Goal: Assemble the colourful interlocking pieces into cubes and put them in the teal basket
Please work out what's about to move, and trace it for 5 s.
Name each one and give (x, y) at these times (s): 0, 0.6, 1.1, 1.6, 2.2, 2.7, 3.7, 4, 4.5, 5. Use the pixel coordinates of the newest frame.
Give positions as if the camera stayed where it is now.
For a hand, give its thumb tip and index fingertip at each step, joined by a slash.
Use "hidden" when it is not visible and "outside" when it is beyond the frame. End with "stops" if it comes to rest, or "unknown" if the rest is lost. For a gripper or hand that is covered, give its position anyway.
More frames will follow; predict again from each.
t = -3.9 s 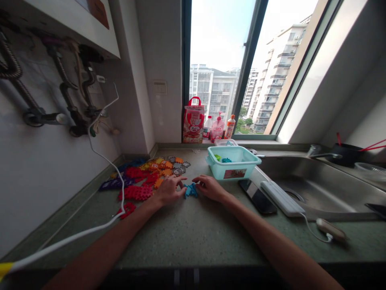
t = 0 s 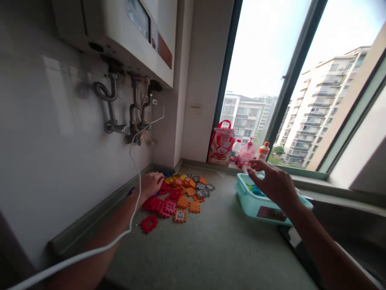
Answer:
left hand: (163, 178)/(164, 178) (158, 177)/(157, 173) (156, 177)/(153, 175) (151, 189)/(149, 189) (152, 231)/(157, 218) (152, 220)/(157, 211) (202, 201)/(201, 200) (202, 203)/(199, 194) (198, 200)/(203, 186) (196, 199)/(199, 193)
right hand: (250, 171)/(251, 165) (222, 232)/(213, 227) (223, 233)/(214, 227) (223, 233)/(214, 227) (224, 234)/(215, 227) (225, 235)/(215, 227) (227, 232)/(218, 225) (226, 226)/(217, 211) (204, 189)/(204, 181) (209, 203)/(207, 194)

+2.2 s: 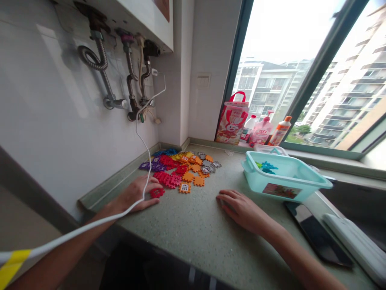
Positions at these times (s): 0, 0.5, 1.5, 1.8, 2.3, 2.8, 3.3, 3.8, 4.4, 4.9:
left hand: (158, 199)/(162, 189) (158, 190)/(162, 184) (205, 176)/(205, 175) (205, 178)/(203, 170) (202, 175)/(207, 163) (199, 174)/(202, 169) (199, 164)/(197, 159) (204, 157)/(200, 154) unknown
right hand: (224, 205)/(216, 199) (225, 205)/(216, 199) (228, 203)/(219, 197) (227, 198)/(220, 185) (208, 166)/(209, 159) (213, 178)/(211, 170) (218, 189)/(214, 179) (219, 189)/(214, 179) (218, 189)/(215, 179) (220, 187)/(218, 180)

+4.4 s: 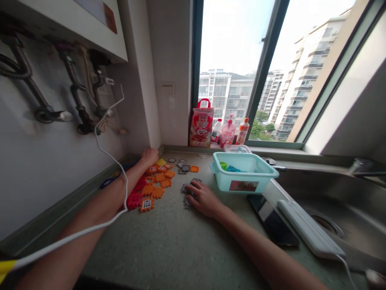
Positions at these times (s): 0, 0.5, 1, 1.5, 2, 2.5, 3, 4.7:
grey lattice tile: hidden hidden (182, 193) (181, 194) (179, 195) (184, 197) (180, 201) hidden
plain grey tile: hidden hidden (192, 191) (193, 194) (197, 199) (199, 196) (200, 194) (197, 196)
right hand: (188, 197)/(185, 186) (190, 194)/(189, 187) (200, 197)/(195, 189) (200, 200)/(197, 194) (202, 204)/(196, 197) (202, 201)/(200, 192) stops

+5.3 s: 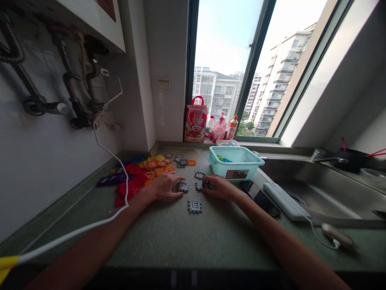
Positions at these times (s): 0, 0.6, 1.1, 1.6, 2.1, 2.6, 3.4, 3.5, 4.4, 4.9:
grey window tile: (195, 207) (195, 207) (195, 207) (195, 207) (195, 207) (195, 207) (196, 199) (197, 195) (196, 193) (196, 192)
plain grey tile: (200, 186) (201, 185) (200, 187) (196, 184) (193, 182) (195, 190) (203, 196) (203, 193) hidden hidden
grey window tile: hidden hidden hidden hidden (190, 230) (183, 231) (181, 179) (178, 175) (191, 184) (187, 190)
left hand: (182, 194)/(185, 181) (181, 191)/(183, 182) (181, 192)/(184, 185) (189, 189)/(194, 180) (187, 186)/(190, 173) (181, 247)/(187, 226) (181, 179)/(180, 180) (177, 170)/(176, 179) (181, 194)/(180, 188) (183, 199)/(181, 190)
right hand: (204, 191)/(202, 186) (204, 191)/(204, 185) (204, 194)/(203, 187) (199, 180)/(195, 181) (198, 182)/(196, 182) (202, 197)/(199, 191) (204, 205)/(198, 197) (202, 200)/(198, 191) (194, 191)/(193, 181) (190, 200)/(188, 186)

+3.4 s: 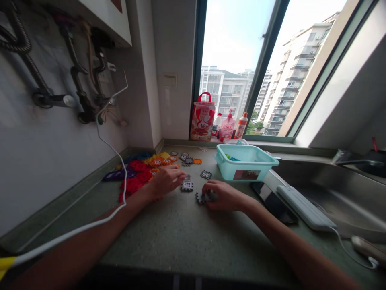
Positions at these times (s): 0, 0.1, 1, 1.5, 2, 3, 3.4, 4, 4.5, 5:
grey window tile: (201, 198) (203, 194) (202, 192) (202, 191) (205, 192) (206, 180) (197, 192) stops
grey lattice tile: (187, 186) (187, 186) (191, 189) (191, 192) (193, 191) (194, 193) (193, 195) (195, 196) stops
grey window tile: (186, 176) (183, 173) (196, 183) (192, 189) (193, 187) (195, 190) hidden hidden hidden hidden
left hand: (186, 177)/(185, 178) (182, 167)/(181, 177) (186, 193)/(185, 186) (188, 198)/(186, 188) (188, 196)/(186, 187) (190, 198)/(188, 189) (191, 199)/(191, 190) (191, 200)/(190, 190) (191, 200)/(189, 190) (179, 171)/(181, 168)
right hand: (210, 206)/(205, 197) (208, 200)/(204, 190) (200, 191)/(199, 179) (195, 199)/(194, 184) (209, 199)/(204, 190) (210, 191)/(205, 182) (200, 199)/(195, 189) (204, 200)/(196, 183) (206, 199)/(198, 180) (209, 187)/(208, 184)

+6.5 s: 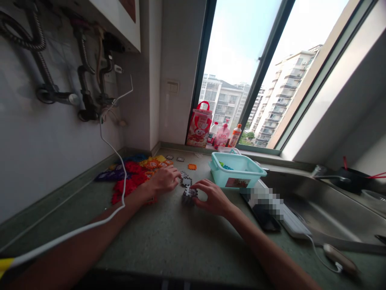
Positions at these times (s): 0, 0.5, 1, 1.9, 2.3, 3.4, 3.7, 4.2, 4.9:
plain grey tile: (186, 182) (189, 181) (203, 185) (193, 189) (191, 195) hidden hidden hidden hidden
plain grey tile: hidden hidden (186, 181) (184, 185) (189, 182) (193, 195) (193, 195) hidden hidden
grey window tile: (183, 175) hidden hidden (180, 174) (180, 176) (180, 180) (192, 183) (193, 192) (193, 193)
grey frame tile: (169, 157) (169, 157) (169, 157) (169, 157) (169, 157) (169, 157) (169, 157) (169, 157) (181, 165)
left hand: (176, 180)/(180, 181) (184, 186)/(185, 178) (184, 187)/(181, 184) (178, 190)/(175, 182) (185, 187)/(183, 179) (181, 182)/(179, 178) (187, 188)/(191, 173) (187, 192)/(193, 176) (186, 160)/(182, 158)
right hand: (194, 198)/(189, 190) (197, 190)/(190, 185) (206, 181)/(205, 186) (193, 196)/(191, 187) (200, 185)/(199, 180) (202, 197)/(201, 183) (205, 190)/(203, 179) (200, 202)/(197, 185) (198, 202)/(196, 184)

